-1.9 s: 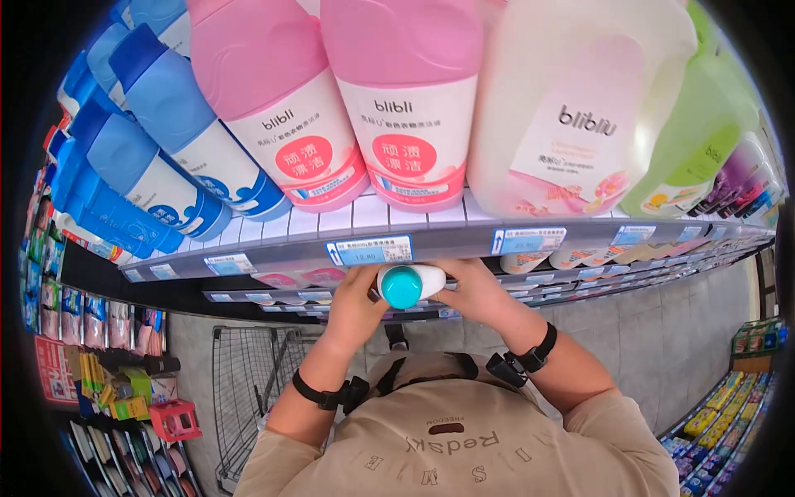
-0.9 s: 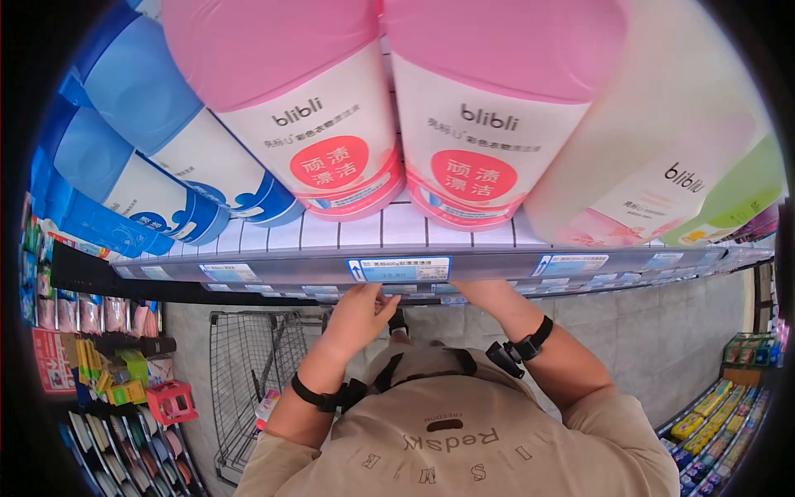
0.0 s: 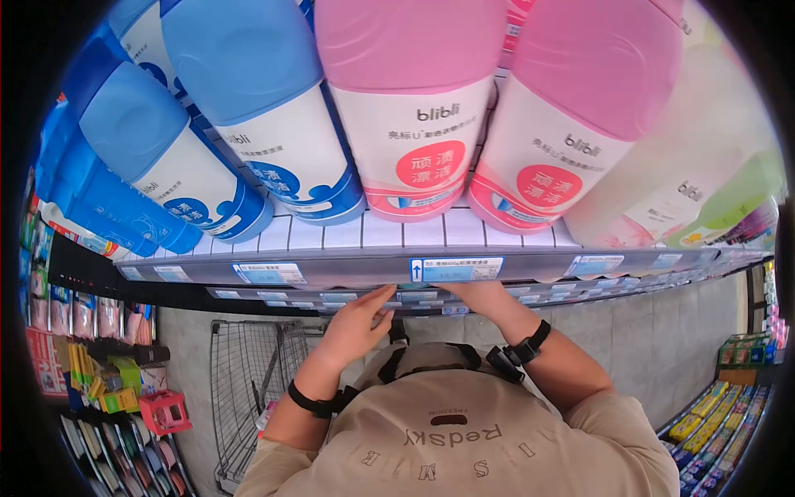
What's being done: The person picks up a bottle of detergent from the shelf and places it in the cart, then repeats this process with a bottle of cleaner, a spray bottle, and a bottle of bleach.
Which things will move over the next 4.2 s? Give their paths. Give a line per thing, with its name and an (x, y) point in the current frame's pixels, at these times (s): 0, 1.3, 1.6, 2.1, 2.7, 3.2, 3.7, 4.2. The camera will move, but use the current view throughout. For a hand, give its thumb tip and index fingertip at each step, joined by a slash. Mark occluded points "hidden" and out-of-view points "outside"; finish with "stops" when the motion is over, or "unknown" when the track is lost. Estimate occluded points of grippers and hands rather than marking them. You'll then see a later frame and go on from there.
white bottle with teal cap and teal label: (415, 287) (413, 266) stops
left hand: (390, 317)/(393, 287) (320, 422)/(319, 426) (275, 464)/(278, 464) outside outside outside (273, 470)/(270, 466) (283, 442)/(283, 441)
right hand: (435, 283)/(436, 265) (462, 375)/(458, 365) (415, 390)/(410, 382) (314, 455)/(310, 447) (274, 489)/(270, 482) (270, 479)/(267, 472) (264, 444)/(266, 440) (283, 424)/(288, 424)

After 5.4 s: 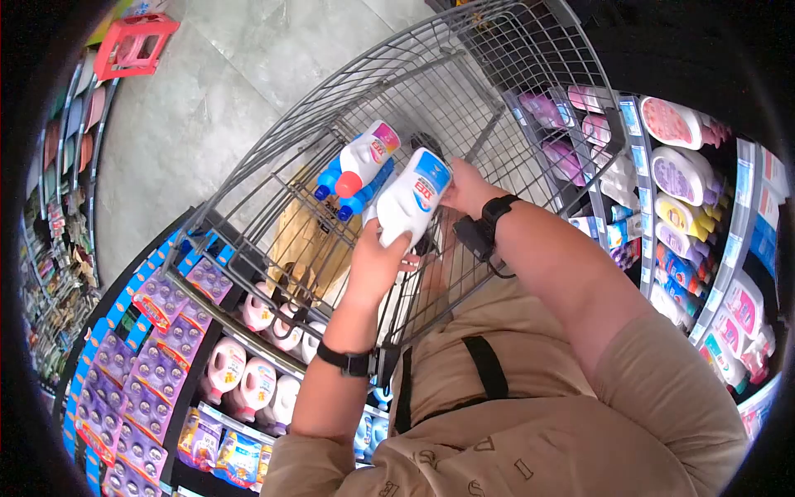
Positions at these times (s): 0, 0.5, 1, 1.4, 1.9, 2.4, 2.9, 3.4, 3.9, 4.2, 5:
white bottle with white cap and blue label: (411, 199) (387, 281) (404, 410) (469, 475) (570, 454) (605, 438) (612, 440) (640, 428) (682, 412) (696, 404) hidden
left hand: (407, 234)/(395, 219) (373, 356)/(358, 321) (351, 454)/(326, 429) outside (555, 473)/(574, 450) (590, 455)/(609, 438) (603, 452)/(615, 435) (627, 435)/(644, 419) (676, 406)/(690, 400) (697, 391)/(708, 391) (705, 371)/(707, 363)
right hand: (451, 155)/(436, 165) (415, 195)/(399, 214) (472, 404)/(451, 365) (504, 470)/(493, 445) (543, 470)/(553, 444) (578, 450)/(589, 434) (599, 447)/(597, 438) (631, 436)/(642, 423) (675, 415)/(687, 407) (692, 402)/(703, 399) (706, 384)/(709, 379)

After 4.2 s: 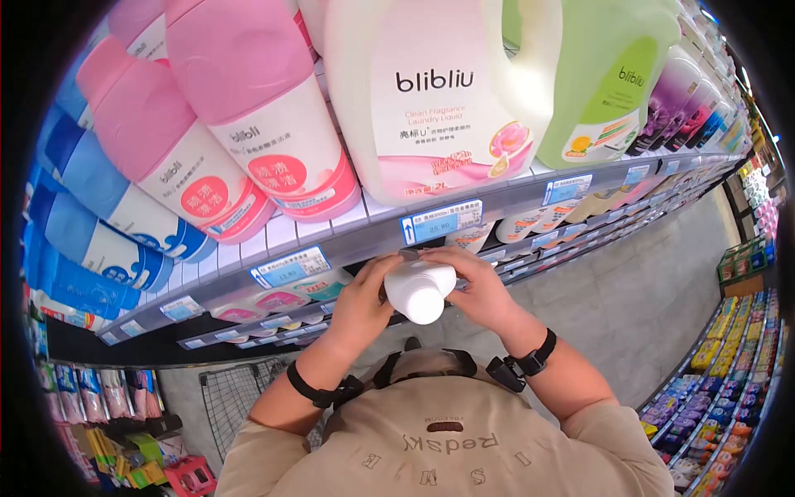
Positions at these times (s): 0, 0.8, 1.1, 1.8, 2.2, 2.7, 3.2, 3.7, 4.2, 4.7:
white bottle with white cap and blue label: (420, 287) hidden hidden (374, 273) (365, 267) stops
left hand: (398, 293)/(398, 255) (384, 268)/(380, 263) (386, 272)/(378, 269) (358, 325)/(355, 300) (325, 331)/(324, 312) (342, 350)/(340, 332) (431, 435)/(429, 419) outside outside outside
right hand: (436, 288)/(425, 256) (406, 253)/(406, 239) (406, 253)/(403, 242) (392, 261)/(389, 249) (385, 262)/(380, 251) (460, 312)/(452, 301) (547, 381)/(541, 372) (533, 422)/(525, 415) (471, 463)/(464, 458) outside

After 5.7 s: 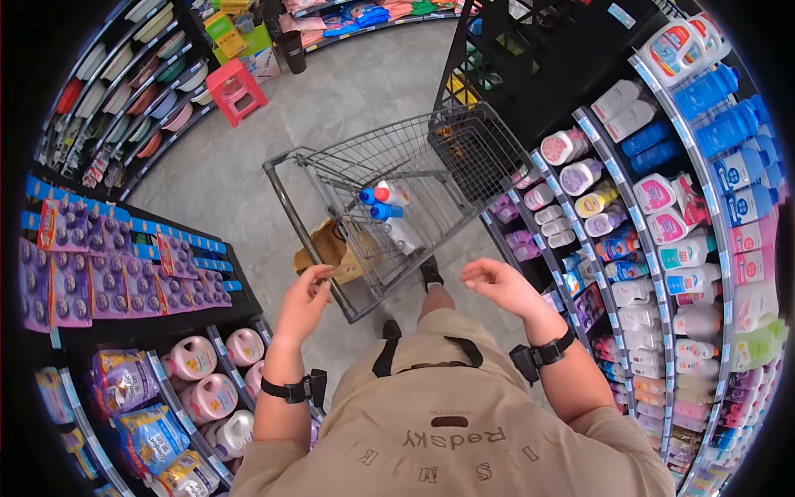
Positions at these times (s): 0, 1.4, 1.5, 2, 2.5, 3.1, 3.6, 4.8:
white bottle with red cap and magenta label: (391, 193) (391, 193) (392, 192) (395, 192) (404, 195) (402, 202) (391, 238) (553, 350)
left hand: (328, 285)/(331, 269) (382, 196)/(370, 194) (385, 193)/(371, 192) (399, 185)/(387, 192) (405, 185)/(399, 193) (397, 192)/(391, 192) (354, 234)/(351, 217) (576, 385)/(579, 341)
right hand: (470, 285)/(464, 274) (410, 198)/(407, 203) (409, 202)/(407, 208) (413, 200)/(409, 209) (414, 183)/(404, 191) (436, 173)/(420, 179) (445, 220)/(428, 230) (598, 367)/(583, 352)

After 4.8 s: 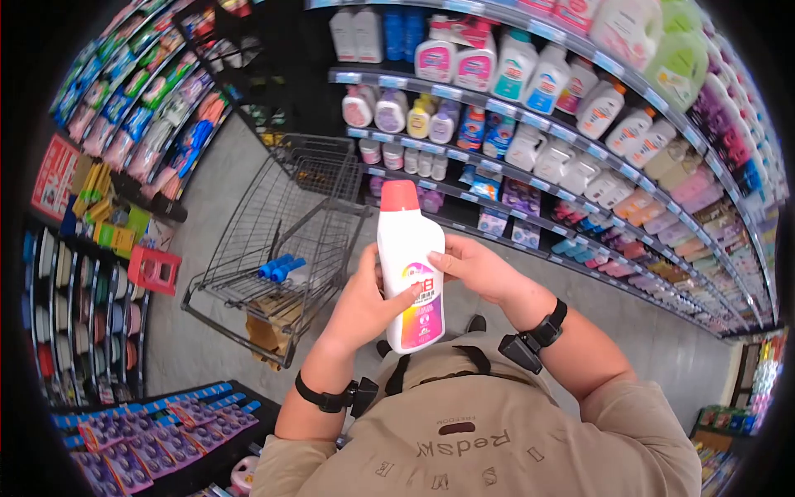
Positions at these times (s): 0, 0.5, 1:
white bottle with red cap and magenta label: (411, 271) (548, 253) (594, 250)
left hand: (416, 288)/(391, 248) (569, 278)/(553, 236) (608, 273)/(600, 239)
right hand: (428, 253)/(416, 251) (576, 260)/(567, 238) (621, 263)/(614, 236)

